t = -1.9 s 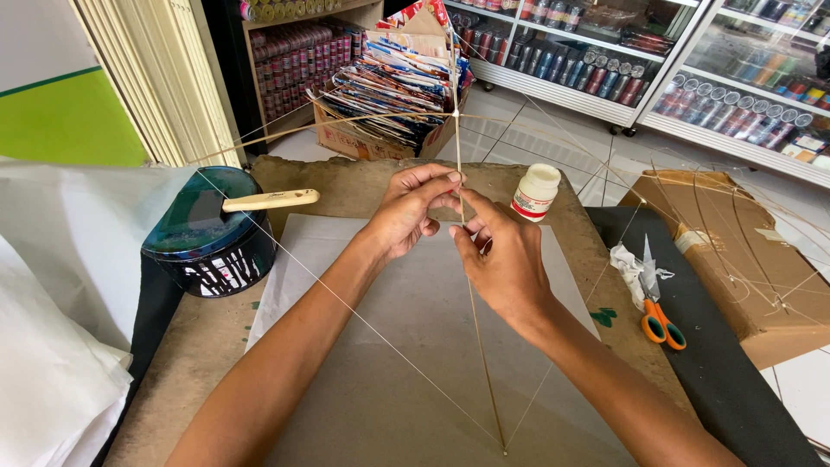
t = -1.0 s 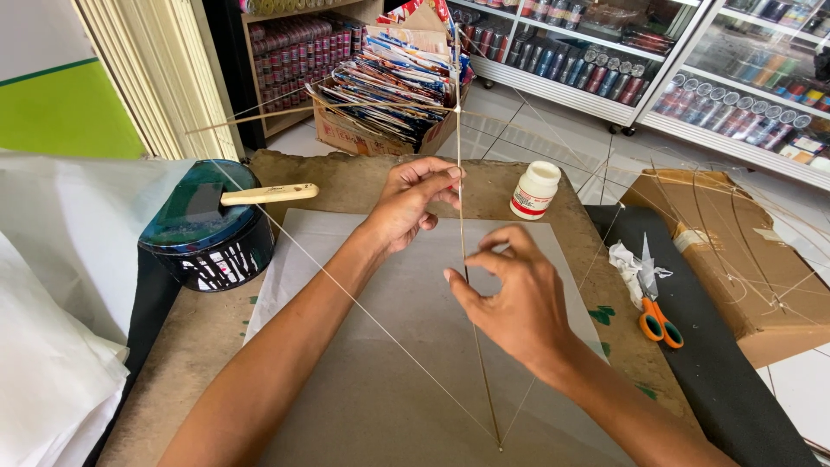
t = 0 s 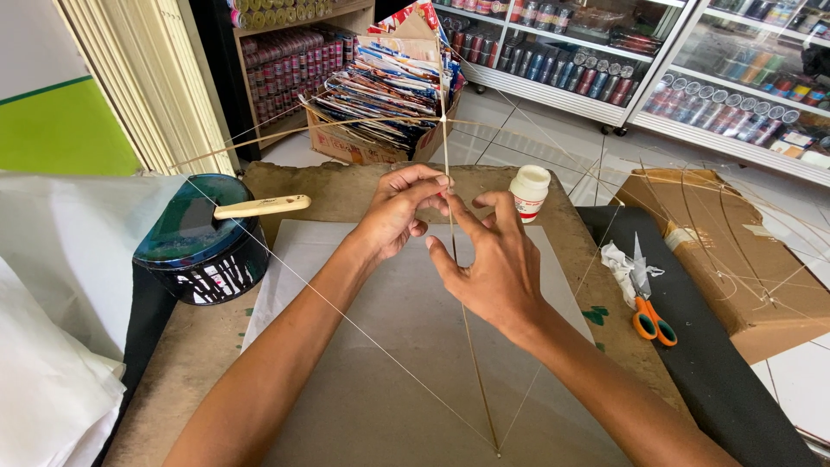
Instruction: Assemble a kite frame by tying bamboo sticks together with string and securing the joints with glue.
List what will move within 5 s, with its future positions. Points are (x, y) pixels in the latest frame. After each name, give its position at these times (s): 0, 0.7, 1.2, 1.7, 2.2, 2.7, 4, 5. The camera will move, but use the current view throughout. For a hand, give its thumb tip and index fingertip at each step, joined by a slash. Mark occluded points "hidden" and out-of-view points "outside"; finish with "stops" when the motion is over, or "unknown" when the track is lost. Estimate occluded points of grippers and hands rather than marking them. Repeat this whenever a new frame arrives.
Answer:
right hand: (432, 245)/(448, 200) (445, 263)/(455, 223) (447, 300)/(454, 282) (444, 290)/(457, 261) (439, 290)/(450, 253) (447, 240)/(456, 204) (441, 310)/(443, 290) (444, 298)/(435, 218)

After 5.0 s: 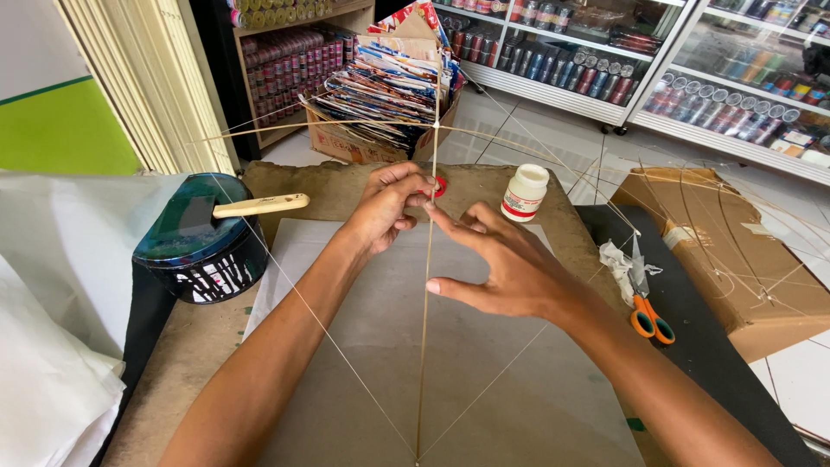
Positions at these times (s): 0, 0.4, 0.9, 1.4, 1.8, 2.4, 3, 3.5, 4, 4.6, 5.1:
bamboo and string kite frame: (432, 202) (430, 202) (430, 203) (431, 203) (432, 203) (429, 200) (432, 188) (443, 184) (441, 186) (460, 198) (464, 198)
left hand: (433, 182)/(433, 183) (431, 178)/(430, 181) (430, 180)/(431, 181) (433, 181)/(434, 181) (432, 179)/(432, 180) (427, 177)/(429, 177) (426, 168)/(433, 168) (439, 191)/(448, 179) (442, 195)/(452, 184) (457, 211)/(467, 200) (459, 212)/(469, 201)
right hand: (438, 294)/(430, 215) (439, 335)/(424, 277) (447, 343)/(424, 286) (447, 297)/(425, 255) (460, 306)/(425, 287) (454, 306)/(454, 214) (451, 318)/(478, 227) (450, 295)/(486, 207) (464, 254)/(477, 203) (507, 184)/(529, 169) (504, 193)/(525, 176)

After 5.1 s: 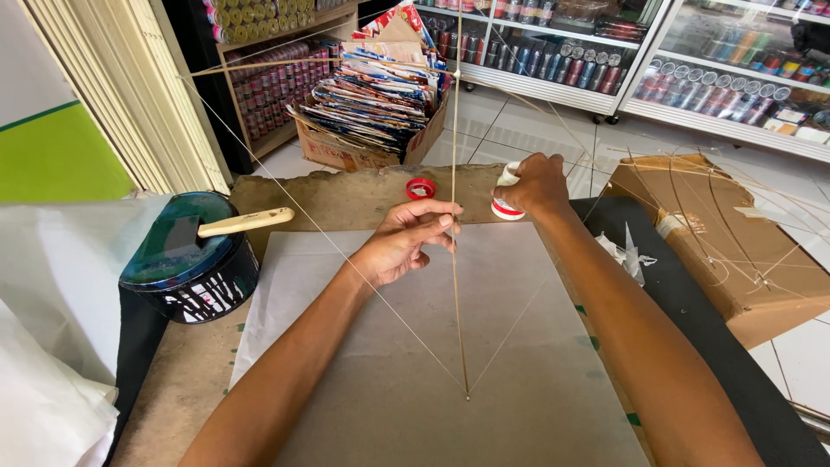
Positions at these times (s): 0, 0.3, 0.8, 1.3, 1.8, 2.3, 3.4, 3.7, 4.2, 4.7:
bamboo and string kite frame: (454, 205) (453, 204) (453, 201) (449, 201) (442, 203) (440, 206) (434, 207) (435, 207) (430, 203) (427, 202)
left hand: (450, 219)/(460, 207) (449, 218)/(460, 207) (449, 215)/(458, 203) (448, 212)/(455, 201) (440, 202)/(449, 198) (443, 202)/(446, 205) (436, 207)/(436, 213) (437, 207)/(437, 211) (433, 206)/(435, 209) (429, 202)/(433, 203)
right hand: (496, 196)/(516, 177) (494, 195)/(515, 173) (505, 199)/(509, 167) (453, 264)/(459, 224) (460, 266)/(452, 225) (450, 269)/(448, 227) (437, 303)/(445, 271) (437, 290)/(448, 247) (439, 308)/(443, 283) (436, 320)/(439, 302)

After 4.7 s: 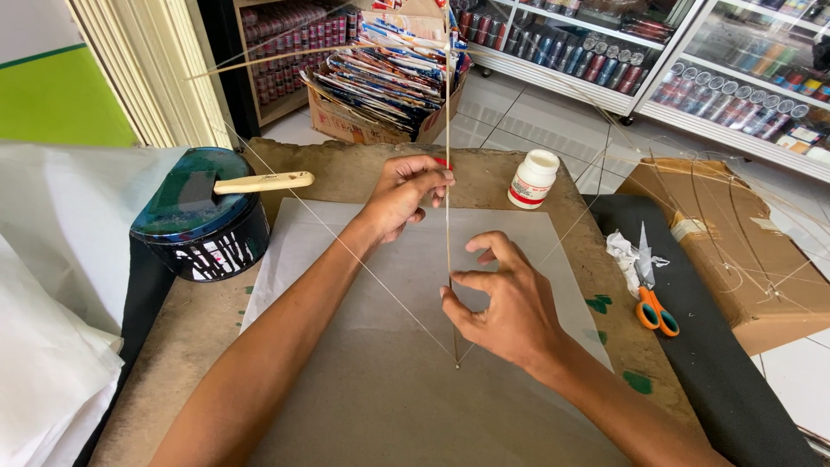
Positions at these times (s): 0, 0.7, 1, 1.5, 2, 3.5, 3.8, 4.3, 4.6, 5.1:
bamboo and string kite frame: (447, 176) (449, 182) (447, 186) (445, 188) (436, 176) (462, 187) stops
white glue jar with red label: (533, 180) (533, 180) (533, 180) (533, 180) (533, 180) (495, 217) stops
left hand: (450, 177)/(454, 178) (450, 179)/(452, 183) (448, 184)/(448, 189) (447, 186)/(445, 190) (439, 171)/(442, 174) (466, 184)/(468, 189) (465, 186)/(468, 189) (464, 183)/(470, 186) (465, 176)/(466, 181) (466, 174)/(464, 180)
right hand: (448, 296)/(453, 279) (444, 257)/(453, 221) (442, 247)/(454, 207) (440, 272)/(448, 246) (600, 207)/(620, 191) (479, 232)/(500, 195) (476, 230)/(498, 209) (477, 232)/(498, 213) (488, 225)/(507, 192) (465, 263)/(469, 238)

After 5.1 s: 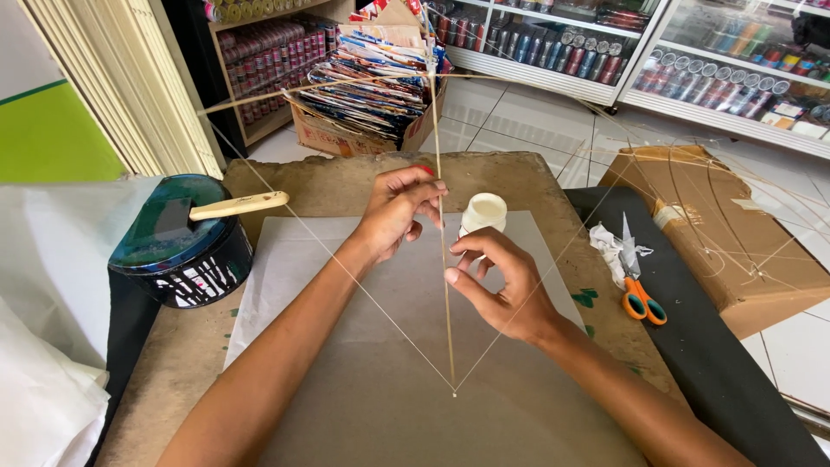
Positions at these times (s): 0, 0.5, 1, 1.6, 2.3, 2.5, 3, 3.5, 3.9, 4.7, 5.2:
bamboo and string kite frame: (440, 192) (442, 196) (438, 195) (437, 195) (437, 195) (440, 196) (432, 189) (440, 196) (421, 181) (429, 185) (431, 185)
left hand: (444, 184)/(444, 190) (442, 190)/(446, 193) (440, 188)/(444, 190) (440, 189)/(442, 191) (441, 188)/(444, 192) (441, 189)/(445, 190) (437, 181)/(440, 185) (445, 187)/(447, 190) (424, 169)/(429, 170) (432, 176)/(435, 177) (433, 178)/(436, 181)
right hand: (448, 274)/(451, 248) (473, 263)/(443, 254) (465, 280)/(434, 280) (467, 273)/(433, 265) (475, 280)/(429, 267) (476, 276)/(435, 253) (465, 309)/(426, 309) (470, 285)/(434, 246) (463, 300)/(436, 270) (466, 235)/(483, 220) (457, 236)/(474, 220)

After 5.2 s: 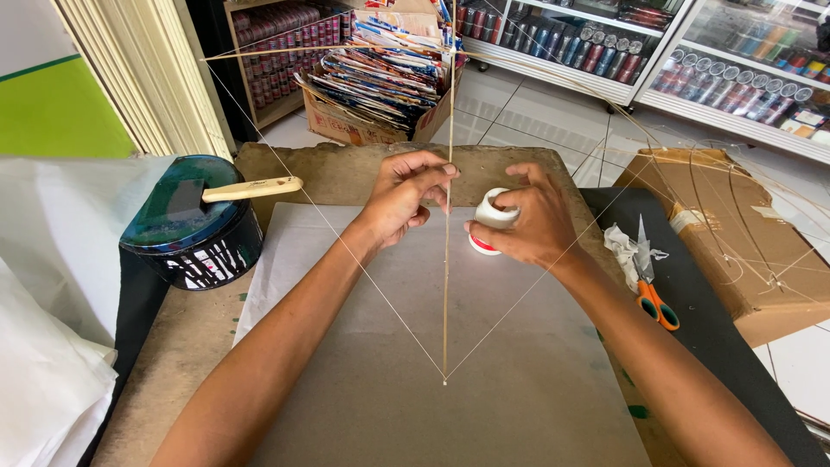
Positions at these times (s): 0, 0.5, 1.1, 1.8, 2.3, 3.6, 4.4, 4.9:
bamboo and string kite frame: (450, 176) (450, 176) (451, 180) (452, 180) (442, 167) (448, 152) stops
left hand: (452, 169)/(456, 172) (453, 169)/(456, 171) (452, 171)/(457, 173) (452, 169)/(457, 172) (446, 163)/(447, 164) (452, 146)/(452, 152) stops
right hand: (473, 229)/(491, 214) (481, 247)/(502, 207) (463, 311)/(451, 305) (467, 303)/(458, 292) (503, 330)/(515, 324) (435, 333)/(454, 273) (440, 346)/(439, 298) (445, 361)/(436, 315)

